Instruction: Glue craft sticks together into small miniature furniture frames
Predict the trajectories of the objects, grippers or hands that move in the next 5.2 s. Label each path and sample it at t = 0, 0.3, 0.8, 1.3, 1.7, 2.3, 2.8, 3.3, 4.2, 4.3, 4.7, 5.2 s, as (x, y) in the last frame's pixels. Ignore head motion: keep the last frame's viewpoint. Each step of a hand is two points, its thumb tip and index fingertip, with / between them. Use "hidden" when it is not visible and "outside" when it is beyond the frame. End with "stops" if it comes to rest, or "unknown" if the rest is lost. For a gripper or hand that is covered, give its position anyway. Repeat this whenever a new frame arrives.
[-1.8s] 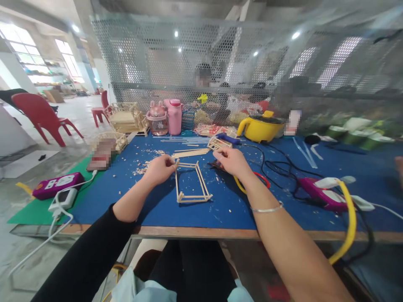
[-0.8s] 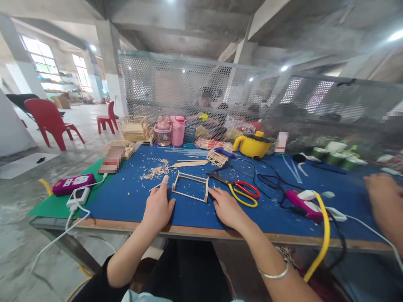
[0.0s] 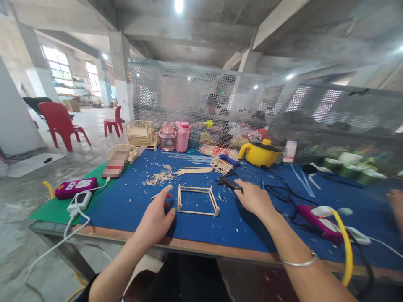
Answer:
thin wooden craft stick: hidden hidden (190, 170) (218, 168) (240, 220) (211, 222) (203, 210) (202, 211) stops
left hand: (172, 205)/(171, 186) (171, 161)/(171, 156) (169, 167)/(170, 167) (167, 160)/(168, 154) (197, 229)/(202, 215) (187, 220)/(190, 220) (181, 209)/(184, 198) (184, 208)/(186, 203) (182, 207)/(184, 198) stops
right hand: (238, 189)/(235, 182) (205, 167)/(207, 173) (199, 168)/(199, 169) (222, 173)/(218, 174) (231, 218)/(229, 221) (232, 225)/(224, 220) (230, 215)/(224, 212) (225, 214)/(222, 216) (219, 214)/(218, 219) stops

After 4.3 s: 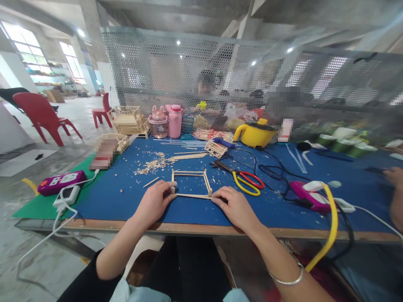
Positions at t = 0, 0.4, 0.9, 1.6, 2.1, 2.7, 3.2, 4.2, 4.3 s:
thin wooden craft stick: (193, 195) (192, 194) (192, 194) (207, 207) (184, 134) (186, 146) (186, 146) (183, 139) (182, 138)
blue-handled cutting pliers: (223, 164) (223, 164) (223, 164) (223, 164) (223, 164) (223, 164) (226, 134) (223, 136) (219, 133)
left hand: (175, 193)/(177, 186) (174, 193)/(177, 185) (174, 193)/(177, 185) (207, 208)/(210, 212) (177, 141)/(177, 151) (178, 151)/(181, 154) (180, 149)/(182, 154) (182, 143)/(185, 153) (180, 142)/(184, 153)
right hand: (213, 197)/(212, 201) (213, 195)/(211, 198) (214, 196)/(212, 200) (218, 209)/(215, 210) (243, 178)/(244, 176) (238, 169)/(233, 165) (238, 135)/(239, 144) (212, 148)/(210, 128) (215, 153)/(209, 133)

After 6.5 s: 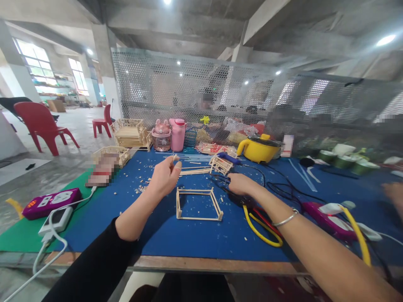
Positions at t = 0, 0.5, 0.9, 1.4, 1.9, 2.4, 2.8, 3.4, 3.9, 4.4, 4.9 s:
thin wooden craft stick: (174, 159) (192, 174) (202, 181) (198, 174) (192, 169) (196, 175) (194, 177) (193, 178) (193, 178) (193, 177) (194, 174)
blue-handled cutting pliers: (222, 180) (237, 184) stops
red and yellow handled scissors: (256, 219) (256, 219) (256, 219) (256, 215) (270, 199) (230, 197) (228, 197) (228, 198) (228, 200) (227, 200) (237, 192)
left hand: (179, 163)/(180, 162) (189, 176)/(188, 154) (196, 185)/(200, 177) (195, 179)/(199, 178) (198, 170)/(198, 173) (200, 174)/(204, 180) (200, 179)/(203, 187) (199, 178)/(200, 189) (199, 179)/(200, 191) (199, 179)/(200, 190) (199, 174)/(200, 177)
right hand: (231, 185)/(227, 182) (229, 174)/(227, 164) (208, 182)/(205, 182) (258, 219)/(250, 206) (253, 196)/(248, 183) (211, 199)/(213, 184) (209, 199)/(211, 180) (209, 201)/(210, 181) (210, 199)/(212, 182) (208, 199)/(209, 185) (220, 181)/(221, 182)

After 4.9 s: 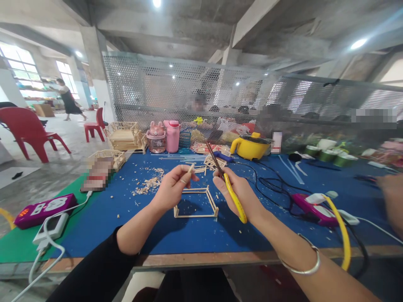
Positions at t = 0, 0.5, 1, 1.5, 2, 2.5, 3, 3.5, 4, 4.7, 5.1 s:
thin wooden craft stick: (188, 172) (177, 170) (194, 183) (193, 184) (194, 184) (197, 184) (202, 178) (204, 172) (197, 200) (194, 189) (191, 203)
red and yellow handled scissors: (229, 186) (229, 193) (261, 213) (258, 213) (264, 226) (264, 209) stops
left hand: (193, 172)/(194, 175) (175, 159)/(173, 163) (196, 184)/(201, 180) (195, 185)/(199, 181) (196, 185)/(199, 181) (190, 184)/(199, 170) (181, 181)/(184, 164) (165, 205)/(163, 201) (177, 218)/(172, 193) (170, 208)/(168, 187) (173, 208)/(171, 185)
right hand: (213, 178)/(214, 178) (212, 186)/(216, 180) (260, 212)/(252, 191) (246, 204)/(242, 190) (265, 224)/(258, 214) (208, 186)/(203, 186) (214, 186)/(212, 190) (213, 182)/(212, 186) (209, 198)/(209, 203) (206, 198)/(206, 201) (205, 207)/(205, 211)

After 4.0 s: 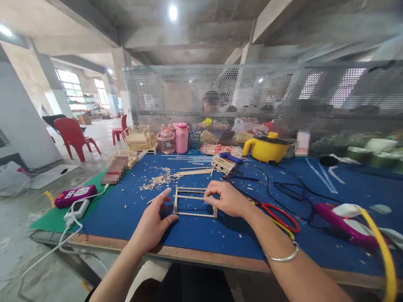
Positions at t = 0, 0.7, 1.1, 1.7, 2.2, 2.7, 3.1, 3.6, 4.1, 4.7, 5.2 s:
rectangular wooden stick frame: (195, 202) (191, 200) (193, 200) (193, 201) (192, 201) (190, 195) (202, 205) (203, 208) (203, 207) (204, 209) (199, 203)
thin wooden craft stick: (195, 198) (193, 187) (190, 201) (190, 205) (188, 206) (190, 173) (200, 182) (189, 202) stops
left hand: (174, 213)/(171, 190) (170, 203)/(169, 184) (172, 204)/(172, 182) (174, 205)/(174, 185) (172, 205)/(175, 188) (172, 188)/(176, 175) (187, 187)/(191, 175) (186, 188)/(190, 176) (186, 188)/(190, 177) (185, 188)/(190, 176) (189, 223)/(186, 215)
right hand: (206, 197)/(207, 203) (204, 197)/(205, 200) (203, 207)/(204, 211) (204, 209)/(205, 215) (196, 205)/(198, 208) (197, 176)/(199, 178) (207, 184)/(210, 191) (192, 196)/(194, 202) (188, 195)/(194, 203) (186, 197)/(195, 207) (184, 196)/(193, 207)

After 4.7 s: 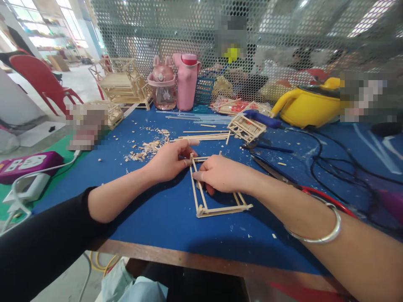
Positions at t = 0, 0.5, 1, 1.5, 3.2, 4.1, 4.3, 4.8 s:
rectangular wooden stick frame: (218, 189) (215, 186) (216, 186) (217, 184) (244, 238) stops
thin wooden craft stick: (199, 184) (199, 183) (198, 183) (219, 151) (165, 195) (190, 224) (203, 235) (207, 249)
blue-handled cutting pliers: (264, 154) (264, 154) (264, 154) (264, 154) (279, 142) (301, 211) (254, 203) (247, 203)
left hand: (193, 161)/(200, 144) (200, 219)/(195, 205) (198, 212)/(198, 215) (201, 211)/(200, 213) (184, 212)/(193, 179) (204, 245)/(212, 194) (230, 266)/(226, 201) (228, 276)/(238, 221)
right hand: (195, 175)/(208, 192) (192, 174)/(205, 191) (191, 176)/(203, 191) (215, 146)/(222, 166) unknown

